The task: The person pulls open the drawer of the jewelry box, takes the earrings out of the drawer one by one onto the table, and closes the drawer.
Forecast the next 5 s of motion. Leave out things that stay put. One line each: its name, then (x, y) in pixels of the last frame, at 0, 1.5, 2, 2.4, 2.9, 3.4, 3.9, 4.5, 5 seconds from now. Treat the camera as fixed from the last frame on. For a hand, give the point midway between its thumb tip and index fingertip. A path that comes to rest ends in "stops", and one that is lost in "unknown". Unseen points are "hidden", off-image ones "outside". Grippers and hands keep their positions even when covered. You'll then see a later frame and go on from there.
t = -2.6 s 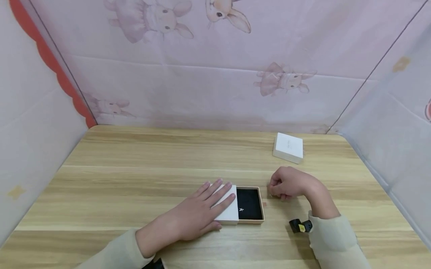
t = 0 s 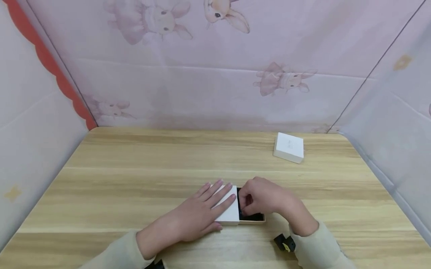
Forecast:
small silver earring: hidden (243, 209) (252, 202) (257, 201) (262, 199) (267, 198) (270, 199) (274, 203) (275, 204)
right hand: (243, 210) (243, 207) (250, 200) (257, 198) (263, 195) (270, 194) (273, 197) (277, 201) (278, 202)

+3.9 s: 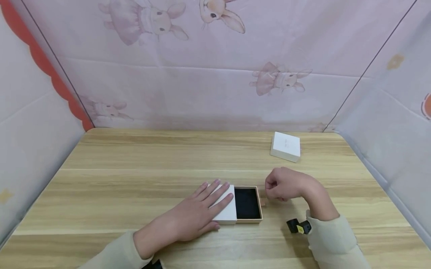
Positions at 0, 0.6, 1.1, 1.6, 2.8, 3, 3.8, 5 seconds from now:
right hand: (270, 195) (274, 199) (275, 200) (274, 200) (274, 202) (274, 203) (273, 201) (264, 205)

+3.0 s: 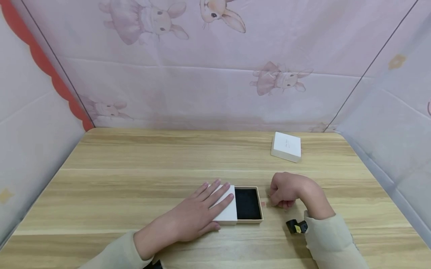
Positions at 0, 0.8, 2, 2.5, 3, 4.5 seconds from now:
right hand: (275, 203) (273, 201) (264, 205) (260, 206) (259, 207) (257, 207)

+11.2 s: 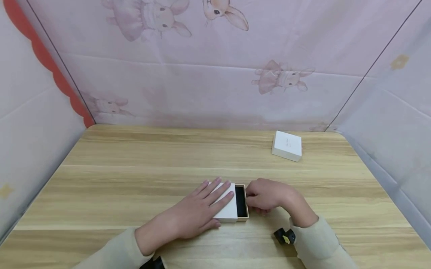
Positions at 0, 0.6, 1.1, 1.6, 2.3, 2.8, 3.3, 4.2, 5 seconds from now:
right hand: (247, 205) (245, 205) (245, 205) (244, 205) (242, 205) (241, 205) (240, 205) (237, 205) (239, 199)

